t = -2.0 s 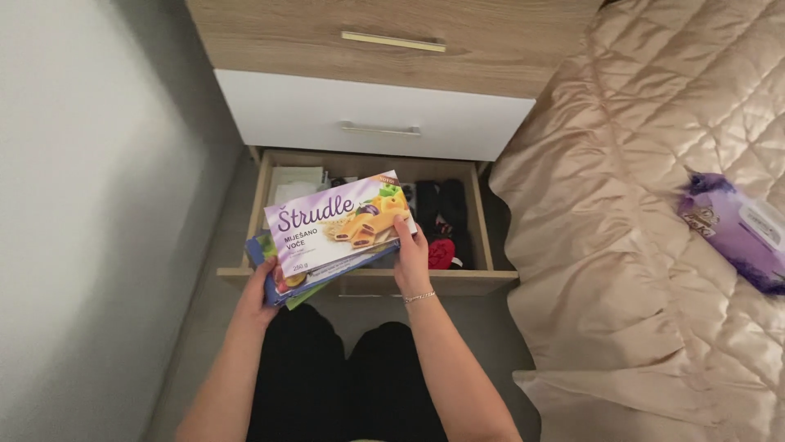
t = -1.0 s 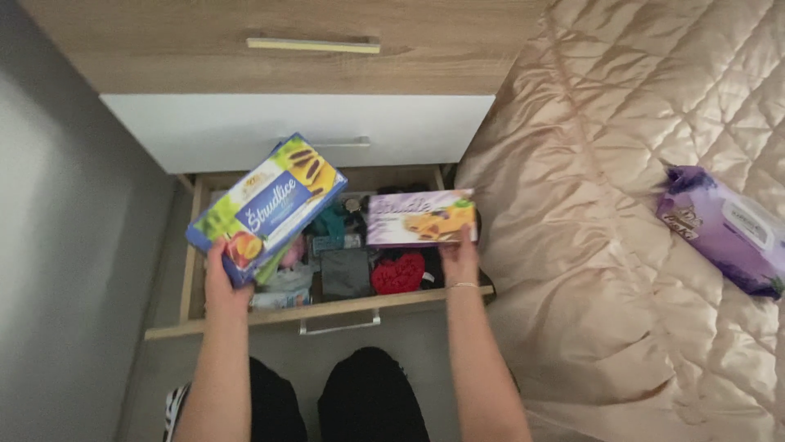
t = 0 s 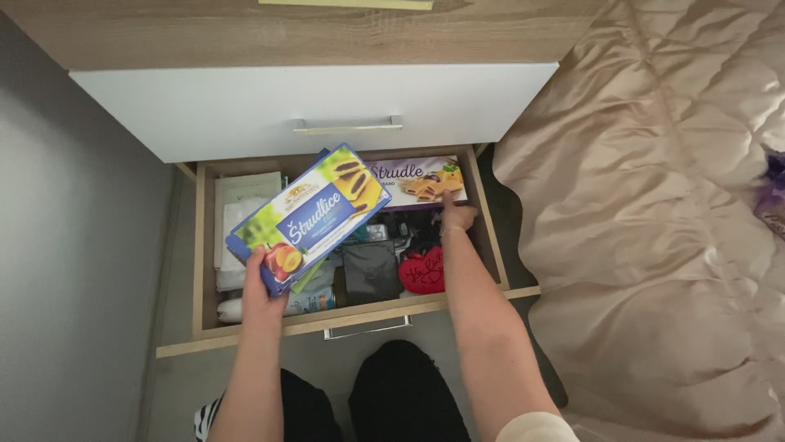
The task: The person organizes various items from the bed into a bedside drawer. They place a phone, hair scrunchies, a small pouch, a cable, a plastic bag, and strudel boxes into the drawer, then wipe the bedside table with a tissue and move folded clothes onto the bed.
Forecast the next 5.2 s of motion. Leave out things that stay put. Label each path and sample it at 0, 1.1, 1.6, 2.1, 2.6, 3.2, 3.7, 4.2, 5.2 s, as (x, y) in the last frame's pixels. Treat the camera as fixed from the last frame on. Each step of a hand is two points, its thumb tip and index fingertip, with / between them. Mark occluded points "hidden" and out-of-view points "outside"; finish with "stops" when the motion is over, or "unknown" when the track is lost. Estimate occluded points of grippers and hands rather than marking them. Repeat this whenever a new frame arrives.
blue Štrudlice box: (309, 217) (359, 235) (469, 188) (493, 192) (444, 235) (410, 246) (352, 243) (316, 219) (310, 222)
blue and green Štrudla box: (307, 274) (311, 204) (321, 237) (394, 248) hidden hidden (425, 233) stops
left hand: (264, 243)/(270, 243) (263, 252)/(274, 252) (275, 244)/(278, 252) (370, 225)/(354, 246) (371, 220)/(360, 222) (373, 254)/(359, 250) (318, 258)/(303, 254) (317, 257)/(292, 268) (304, 281)/(301, 284)
right hand: (442, 190)/(467, 210) (421, 213)/(425, 214) (523, 206)/(515, 203) (549, 215)/(538, 212) (507, 240)/(499, 244) (462, 241)/(462, 246) (403, 239)/(419, 233) (345, 190)/(358, 174) (317, 299)/(321, 282)

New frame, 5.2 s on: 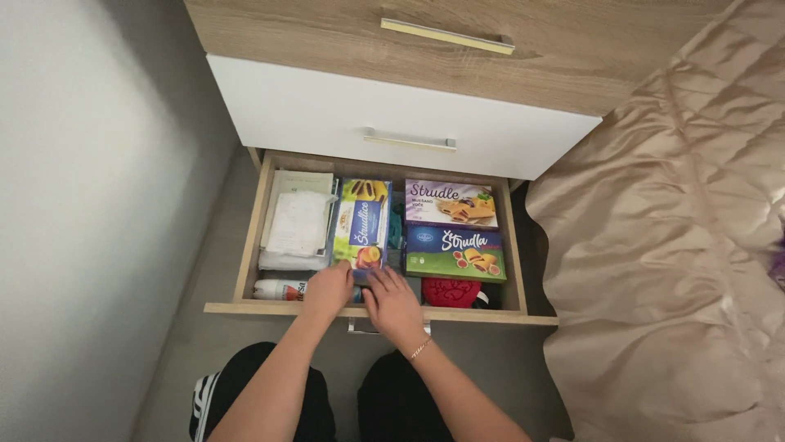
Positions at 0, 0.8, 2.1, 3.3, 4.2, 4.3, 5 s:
wood-front drawer: (383, 317) (383, 317) (383, 317) (383, 317) (383, 317) (383, 317) (381, 254)
tiny bottle with black cap: hidden (200, 169) (200, 169) hidden (224, 207) (237, 214) (402, 241)
left hand: (351, 275)/(346, 278) (194, 269)/(193, 252) (208, 229)/(226, 237) (229, 237)/(234, 236) (226, 212)/(217, 205) (242, 222)/(229, 211) (342, 253)/(347, 244)
right hand: (362, 292)/(367, 278) (374, 273)/(376, 268) (223, 257)/(226, 247) (207, 223)/(201, 224) (245, 226)/(246, 205) (259, 220)/(258, 203) (403, 244)/(410, 237)

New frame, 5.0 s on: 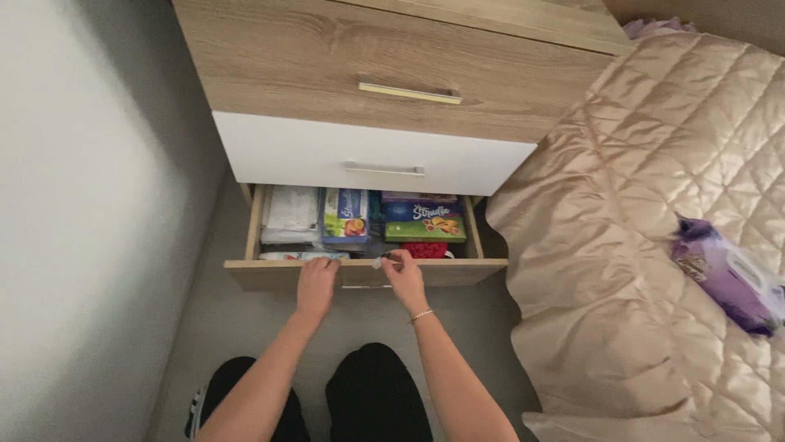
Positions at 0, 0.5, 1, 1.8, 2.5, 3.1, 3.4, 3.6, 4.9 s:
wood-front drawer: (365, 271) (367, 266) (367, 238) (361, 205) stops
white-front drawer: (380, 161) (380, 161) (380, 161) (380, 161) (379, 160) (379, 185) (376, 197) (377, 206) (374, 238)
tiny bottle with black cap: (383, 259) (388, 273) (385, 243) (373, 199) (373, 196) (373, 218) (399, 192) (409, 158) hidden
left hand: (333, 273)/(337, 265) (336, 264)/(335, 262) (335, 243)/(335, 236) (331, 223)/(334, 202) (336, 222)/(337, 212) (328, 155)/(323, 147) (327, 172)/(322, 172) (322, 179)/(320, 183) (267, 176)/(266, 186)
right hand: (384, 261)/(389, 255) (385, 279)/(388, 257) (385, 251)/(388, 227) (372, 205)/(375, 195) (372, 205)/(378, 195) (371, 226)/(377, 217) (395, 201)/(397, 188) (407, 167)/(413, 155) (334, 156)/(336, 161)

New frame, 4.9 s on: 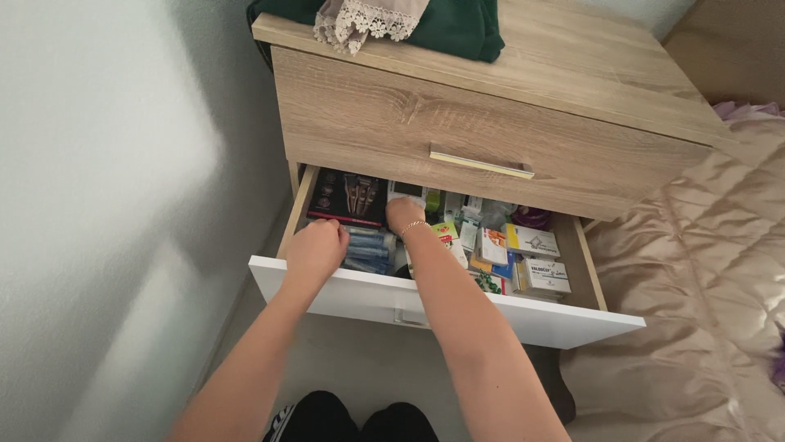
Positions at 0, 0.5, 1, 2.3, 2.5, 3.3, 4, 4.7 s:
white-front drawer: (435, 309) (430, 305) (425, 284) (418, 219) (417, 220) (426, 199) stops
left hand: (338, 232)/(335, 240) (336, 230)/(333, 239) (331, 203)/(329, 215) (360, 234)/(373, 204) (361, 234)/(372, 205) (435, 295)/(454, 271) outside outside
right hand: (397, 210)/(397, 215) (393, 207)/(393, 209) (462, 239)/(457, 234) (446, 233)/(455, 216) (442, 233)/(455, 212) (480, 307)/(497, 276) outside outside

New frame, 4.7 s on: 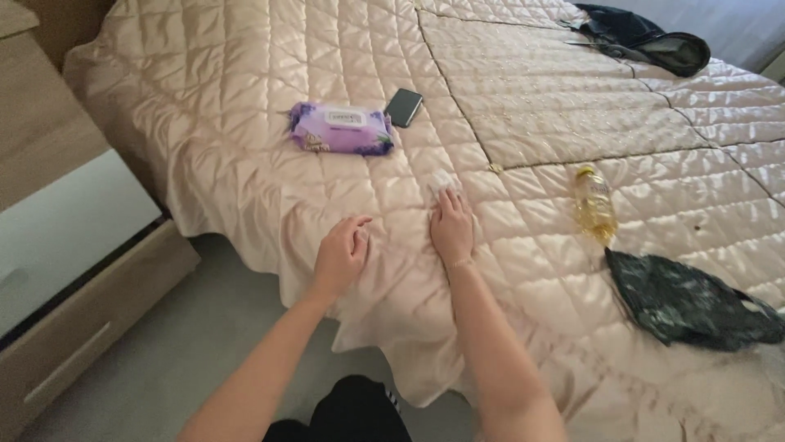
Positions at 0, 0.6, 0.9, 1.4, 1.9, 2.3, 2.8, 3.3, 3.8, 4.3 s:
crumpled white tissue: (442, 185) (441, 179) (441, 172) (447, 172) (567, 228) (714, 247) (665, 236) (687, 218) outside outside
left hand: (359, 236)/(371, 219) (401, 173)/(406, 158) (402, 176)/(409, 159) (403, 174)/(411, 158) (534, 214)/(543, 195) (560, 214)/(562, 193) (554, 212)/(563, 189) (559, 216)/(566, 193) (565, 220)/(569, 199) (770, 348)/outside
right hand: (438, 210)/(440, 189) (438, 209)/(438, 184) (435, 201)/(439, 178) (442, 197)/(447, 179) (577, 246)/(578, 238) (722, 254)/(722, 258) (661, 239)/(668, 233) (685, 225)/(696, 223) outside outside

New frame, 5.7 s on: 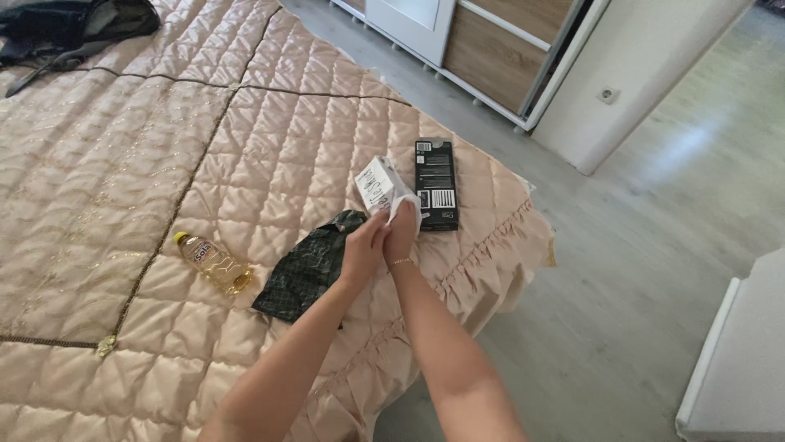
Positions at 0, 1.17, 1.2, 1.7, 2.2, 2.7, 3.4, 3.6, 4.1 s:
white printed plastic bag: (386, 192) (371, 203) (370, 203) (377, 210) stops
left hand: (387, 223)/(389, 219) (326, 259)/(332, 243) (322, 260)/(327, 244) (206, 332)/(192, 302) outside outside outside outside outside
right hand: (387, 211)/(393, 207) (374, 240)/(361, 245) (368, 240)/(354, 245) (225, 320)/(187, 299) outside outside outside outside outside

